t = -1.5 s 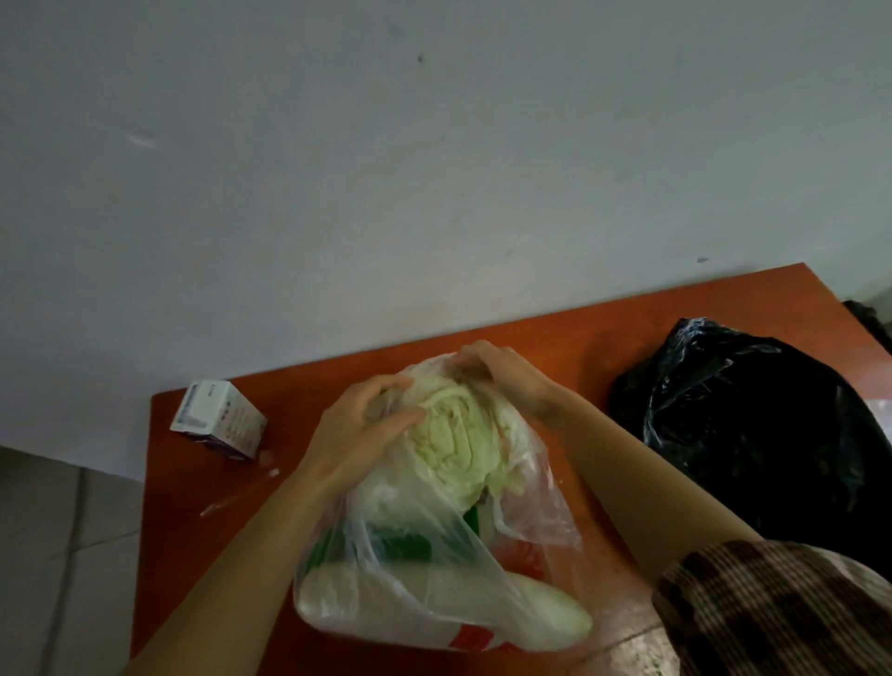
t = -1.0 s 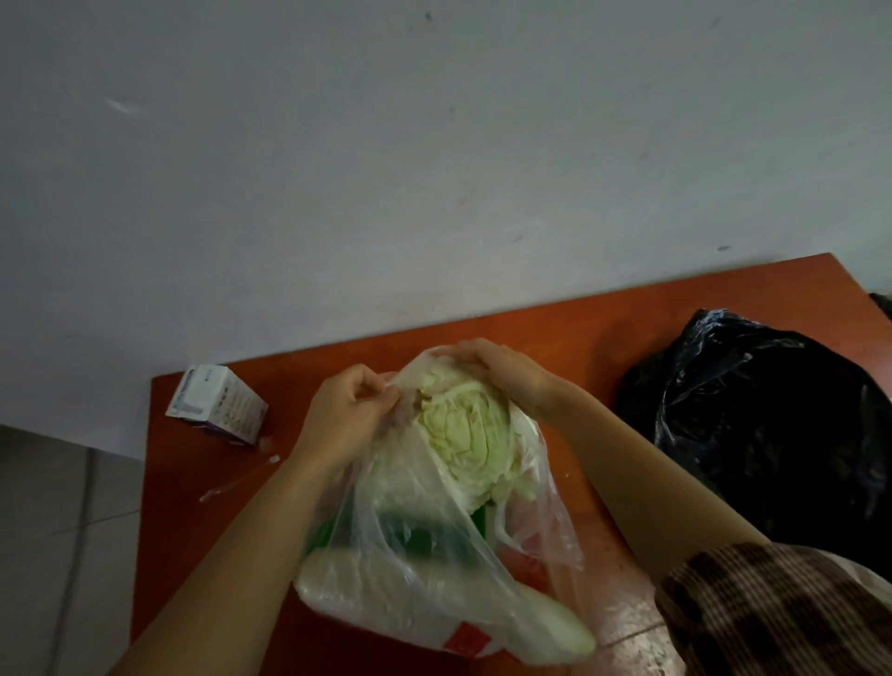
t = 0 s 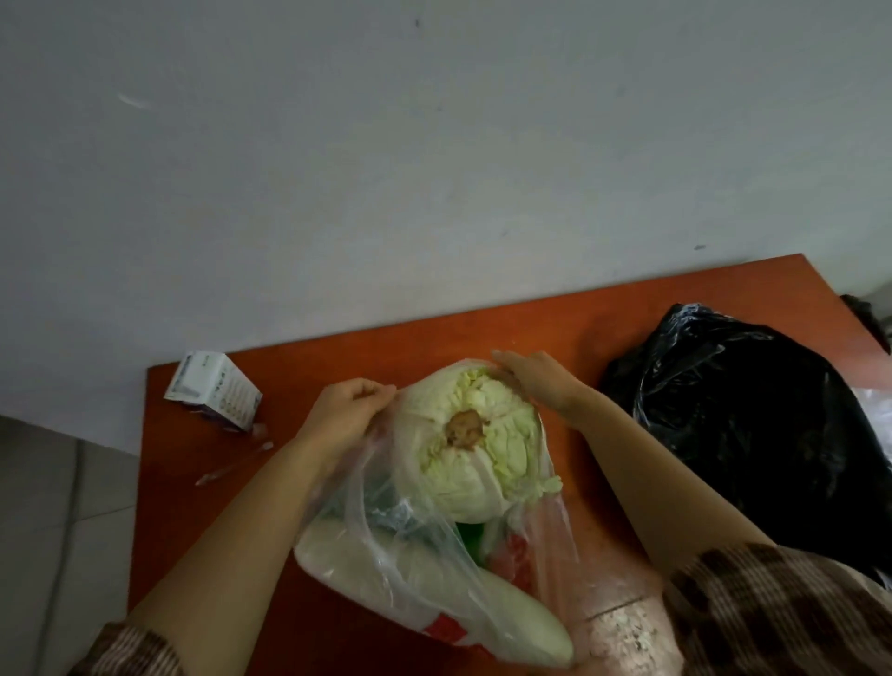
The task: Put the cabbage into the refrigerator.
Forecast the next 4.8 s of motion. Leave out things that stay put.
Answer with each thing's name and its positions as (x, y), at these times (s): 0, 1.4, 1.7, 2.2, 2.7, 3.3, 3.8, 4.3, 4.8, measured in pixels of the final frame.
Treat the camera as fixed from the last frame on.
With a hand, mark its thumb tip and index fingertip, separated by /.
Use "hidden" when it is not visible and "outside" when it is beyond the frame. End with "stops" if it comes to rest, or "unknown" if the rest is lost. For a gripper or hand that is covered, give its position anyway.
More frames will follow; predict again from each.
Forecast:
pale green cabbage: (470, 443) (589, 516) (600, 522) outside hidden hidden hidden hidden hidden
clear plastic grocery bag: (432, 530) (501, 591) (501, 591) (501, 591) (501, 591) hidden hidden hidden hidden
left hand: (396, 386)/(400, 402) (529, 459)/(503, 429) (557, 443)/(494, 408) (680, 466)/(608, 434) unknown
right hand: (487, 353)/(498, 387) (611, 449)/(603, 444) (593, 453)/(581, 457) (789, 505)/(738, 505) unknown

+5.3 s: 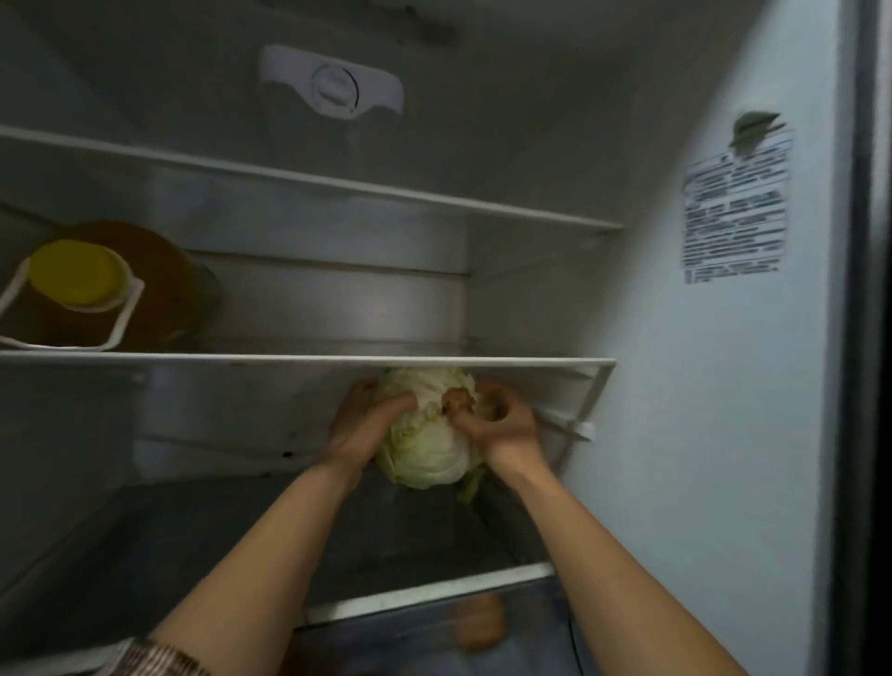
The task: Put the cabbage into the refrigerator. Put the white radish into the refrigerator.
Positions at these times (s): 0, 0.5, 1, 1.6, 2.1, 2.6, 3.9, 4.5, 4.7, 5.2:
left hand: (421, 394)/(397, 385) (432, 433)/(409, 379) (430, 464)/(419, 388) (430, 446)/(421, 387) (398, 464)/(393, 425) unknown
right hand: (445, 412)/(469, 392) (431, 457)/(445, 438) (487, 423)/(483, 417) (475, 455)/(470, 467) (445, 470)/(458, 448) outside unknown

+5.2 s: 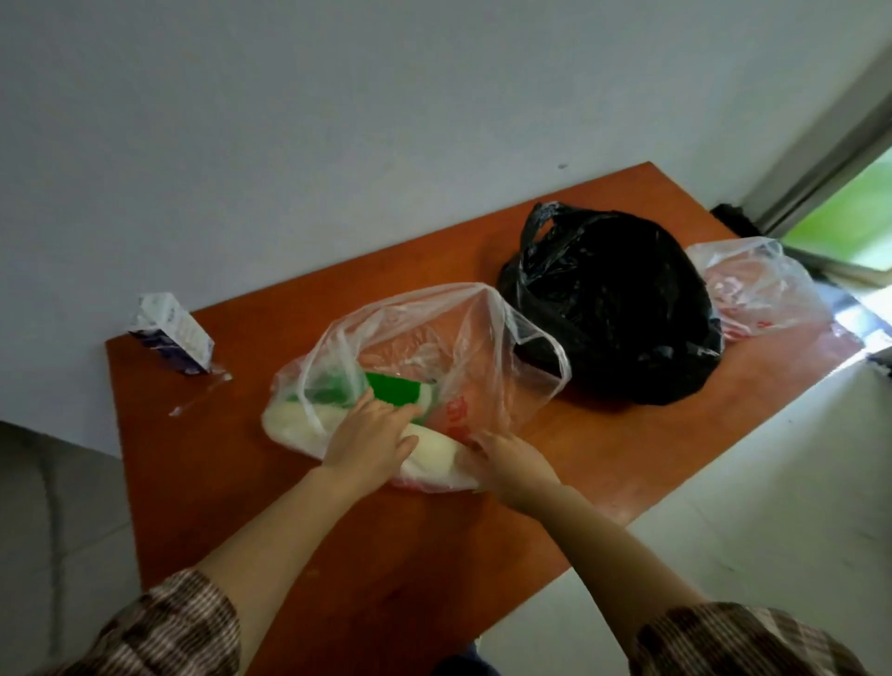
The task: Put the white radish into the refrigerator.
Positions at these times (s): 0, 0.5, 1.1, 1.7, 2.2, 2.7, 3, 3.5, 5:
long white radish: (379, 443) (373, 463) (407, 422) (467, 233) outside hidden hidden hidden hidden
left hand: (422, 429)/(426, 400) (408, 492)/(425, 446) (422, 463)/(421, 401) (482, 205)/(456, 187) outside unknown
right hand: (458, 450)/(463, 448) (443, 503)/(451, 454) (467, 395)/(469, 396) (486, 315)/(491, 282) outside unknown

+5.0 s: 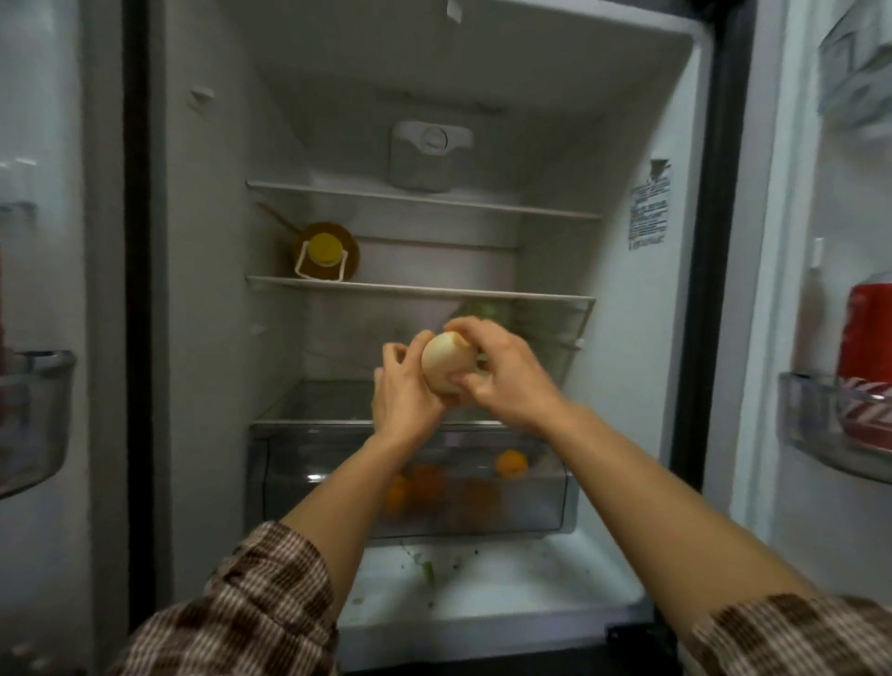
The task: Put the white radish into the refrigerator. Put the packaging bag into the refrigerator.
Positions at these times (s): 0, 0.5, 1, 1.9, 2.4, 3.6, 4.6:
long white radish: (447, 362) (440, 377) (431, 379) (448, 438) hidden hidden hidden
left hand: (465, 388)/(435, 333) (436, 387)/(430, 364) (425, 375)/(427, 378) outside/(210, 643) unknown
right hand: (455, 383)/(444, 333) (446, 394)/(443, 363) (438, 403)/(437, 369) outside/(318, 607) unknown

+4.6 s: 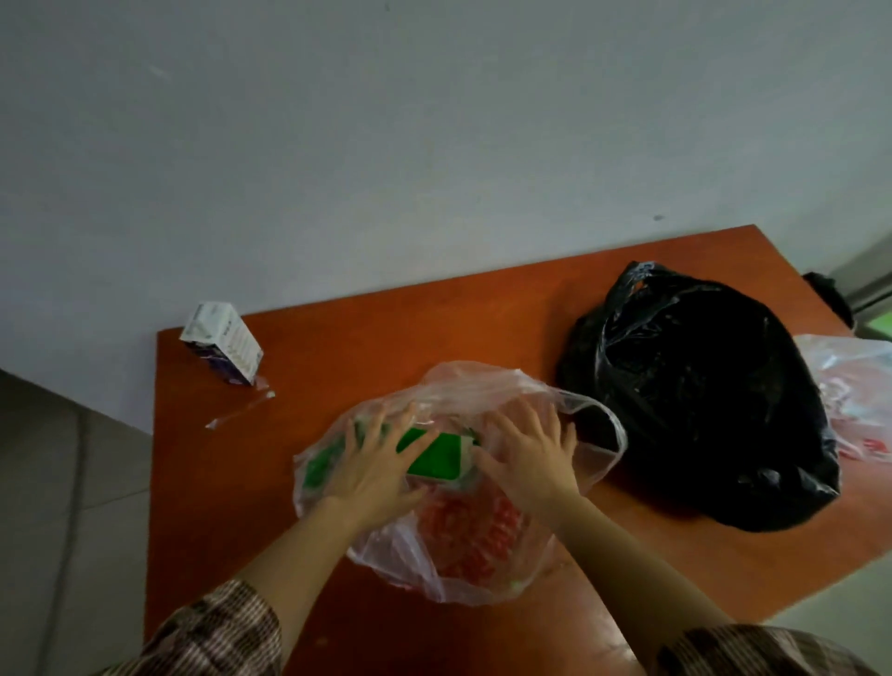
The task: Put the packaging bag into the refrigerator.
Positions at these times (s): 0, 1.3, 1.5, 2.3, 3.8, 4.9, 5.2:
green and white food packet: (411, 454) (436, 446) (489, 470) outside hidden hidden hidden
clear plastic grocery bag: (457, 481) (444, 491) (443, 500) (625, 606) hidden hidden hidden
left hand: (435, 484)/(437, 421) (419, 479)/(401, 395) (425, 480)/(405, 410) outside unknown
right hand: (473, 446)/(485, 405) (461, 458)/(497, 451) (516, 445)/(544, 481) outside unknown

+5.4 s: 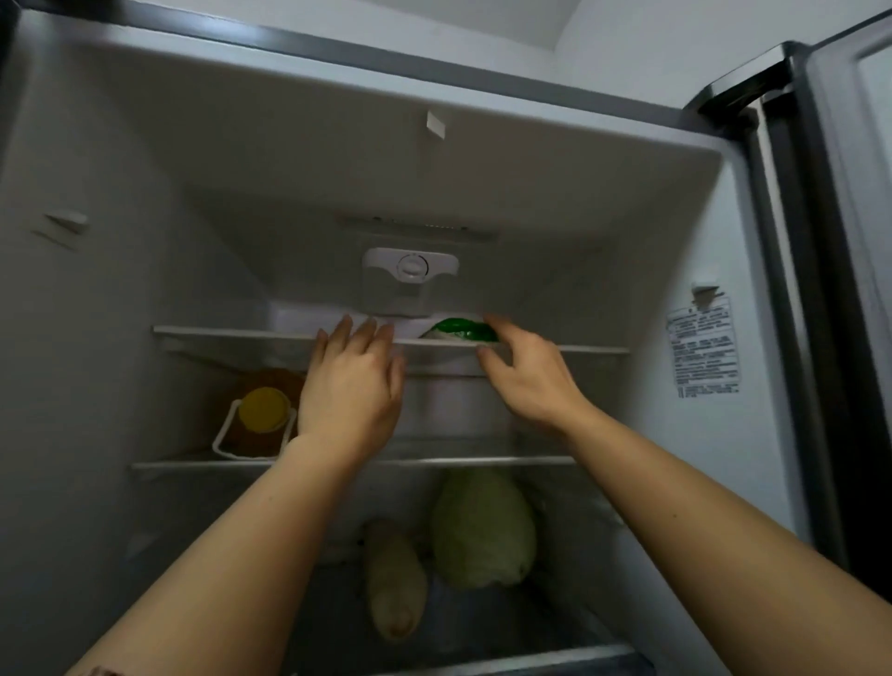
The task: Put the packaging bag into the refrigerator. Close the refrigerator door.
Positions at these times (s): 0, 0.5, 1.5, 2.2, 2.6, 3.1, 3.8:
left refrigerator door: outside outside outside outside (79, 534) (119, 510) (140, 490)
left hand: (401, 351)/(390, 316) (471, 598)/(427, 454) unknown
right hand: (480, 343)/(482, 311) (689, 544)/(655, 435) unknown

